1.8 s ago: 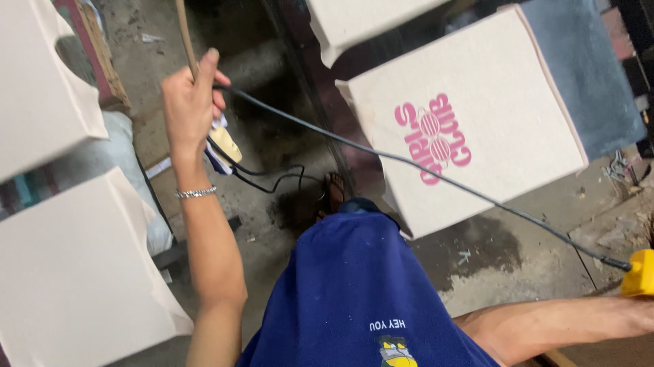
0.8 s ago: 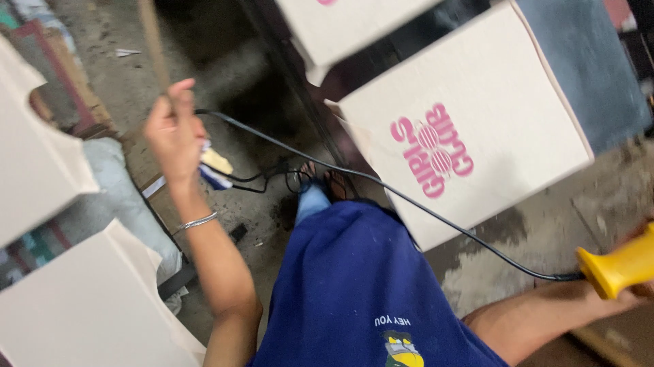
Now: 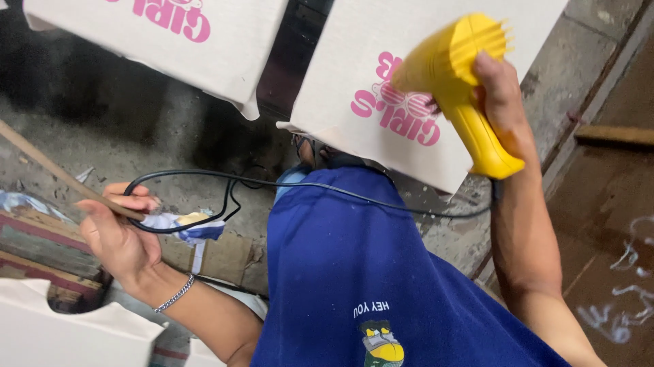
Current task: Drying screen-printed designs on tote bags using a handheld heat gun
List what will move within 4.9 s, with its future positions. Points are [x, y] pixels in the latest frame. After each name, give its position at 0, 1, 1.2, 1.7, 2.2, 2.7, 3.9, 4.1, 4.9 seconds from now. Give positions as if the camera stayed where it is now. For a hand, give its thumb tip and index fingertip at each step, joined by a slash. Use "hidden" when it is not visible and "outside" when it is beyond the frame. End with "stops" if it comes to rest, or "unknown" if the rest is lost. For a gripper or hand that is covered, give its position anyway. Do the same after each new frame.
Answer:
yellow heat gun: [455, 82] [449, 120] [401, 110] [499, 160] [376, 71] [183, 18] outside outside outside
tan and black power cord: [128, 209] [88, 137] [108, 137] [107, 135] [34, 144] outside outside outside outside
left hand: [82, 207]/[142, 213] [73, 130]/[69, 112] [89, 131]/[98, 121] [83, 121]/[89, 110] outside/[10, 122] outside outside outside outside
right hand: [477, 56]/[452, 66] [459, 110]/[437, 107] [407, 101]/[390, 98] [527, 148]/[496, 148] [408, 47]/[377, 50] outside/[196, 1] outside outside outside

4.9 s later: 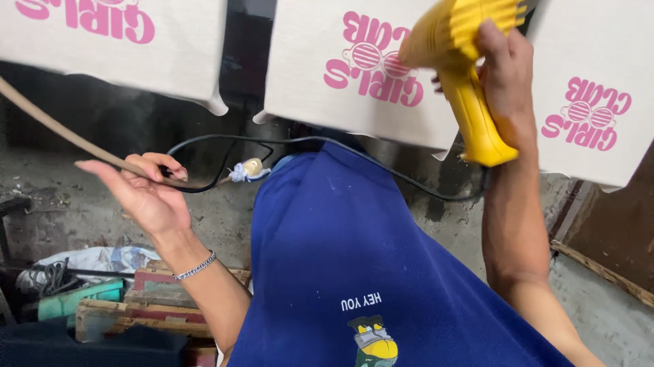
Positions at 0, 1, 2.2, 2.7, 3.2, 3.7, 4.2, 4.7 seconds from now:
yellow heat gun: [457, 56] [470, 20] [159, 8] outside outside outside outside outside
tan and black power cord: [158, 177] [172, 173] outside outside outside outside outside outside
left hand: [89, 168]/[157, 187] [117, 153]/[158, 151] outside outside outside outside outside outside
right hand: [485, 23]/[462, 23] outside/[472, 12] outside outside outside outside outside outside

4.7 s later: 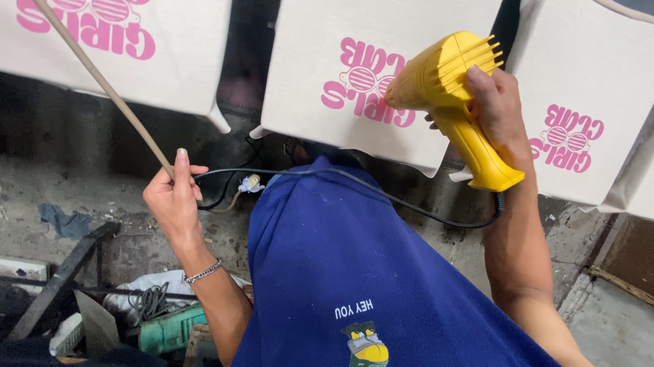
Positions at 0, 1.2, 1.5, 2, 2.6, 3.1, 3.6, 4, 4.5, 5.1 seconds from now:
yellow heat gun: [450, 94] [469, 72] [457, 57] [409, 51] outside [182, 5] outside outside outside [54, 9]
tan and black power cord: [174, 175] [178, 185] [176, 189] [176, 193] [162, 175] outside outside outside outside outside
left hand: [182, 151]/[205, 173] [186, 160]/[208, 182] [186, 166]/[207, 186] [177, 175]/[202, 198] [159, 172]/[154, 159] outside/[20, 194] outside outside outside outside
right hand: [465, 69]/[445, 76] [495, 39]/[467, 48] [482, 17]/[456, 28] [434, 20]/[420, 31] outside outside outside outside outside outside

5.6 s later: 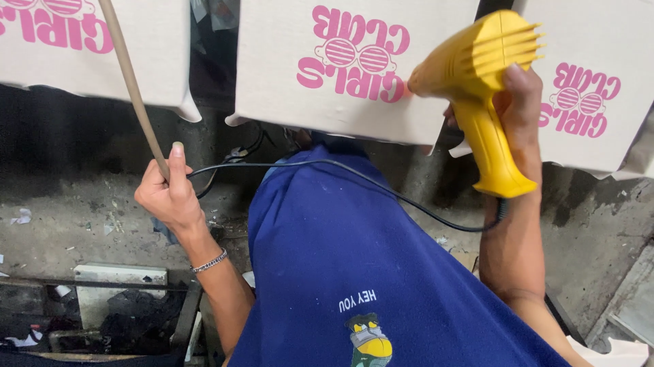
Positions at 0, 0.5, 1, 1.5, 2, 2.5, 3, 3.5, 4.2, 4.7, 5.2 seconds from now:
yellow heat gun: [475, 80] [448, 67] [426, 45] [378, 34] [392, 22] [408, 9] [452, 22] outside [159, 3] [38, 14] outside
tan and black power cord: [168, 173] [164, 178] [158, 192] [161, 203] [160, 209] [159, 202] [163, 169] [121, 153] outside outside outside
left hand: [176, 146]/[192, 177] [172, 151]/[191, 182] [164, 165]/[184, 188] [165, 179]/[186, 198] [165, 185]/[187, 206] [164, 177]/[184, 198] [171, 142]/[191, 168] [126, 122]/[152, 151] outside outside outside
right hand: [499, 71]/[464, 70] [485, 45]/[443, 46] [448, 21]/[418, 13] [401, 3]/outside unknown

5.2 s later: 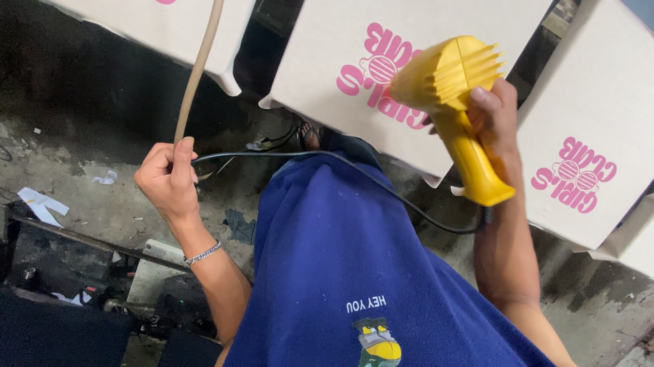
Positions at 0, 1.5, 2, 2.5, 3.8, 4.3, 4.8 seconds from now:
yellow heat gun: [450, 97] [482, 97] [515, 77] [471, 69] outside outside outside
tan and black power cord: [179, 148] [196, 131] [195, 130] [184, 142] [117, 119] outside outside
left hand: [191, 133]/[197, 174] [208, 123]/[207, 164] [207, 120]/[204, 154] [195, 131]/[198, 162] [127, 104]/[136, 148] outside outside
right hand: [458, 84]/[451, 73] [516, 80]/[484, 80] [561, 64]/[507, 57] [505, 50]/[475, 46] outside/[371, 5] outside outside

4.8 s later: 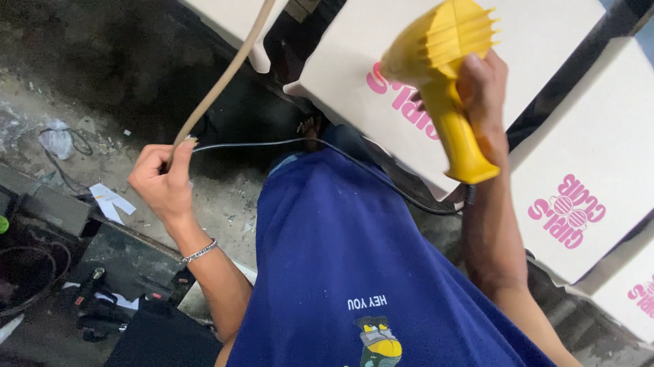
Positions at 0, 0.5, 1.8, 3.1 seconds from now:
yellow heat gun: [439, 69] [466, 107] [540, 144] [486, 58]
tan and black power cord: [176, 148] [193, 117] [299, 283] [190, 164]
left hand: [189, 140]/[184, 172] [207, 106]/[200, 135] [384, 331]/[413, 256] [208, 153]/[194, 160]
right hand: [463, 60]/[444, 54] [491, 96]/[471, 94] [572, 158]/[520, 145] [501, 34]/[488, 26]

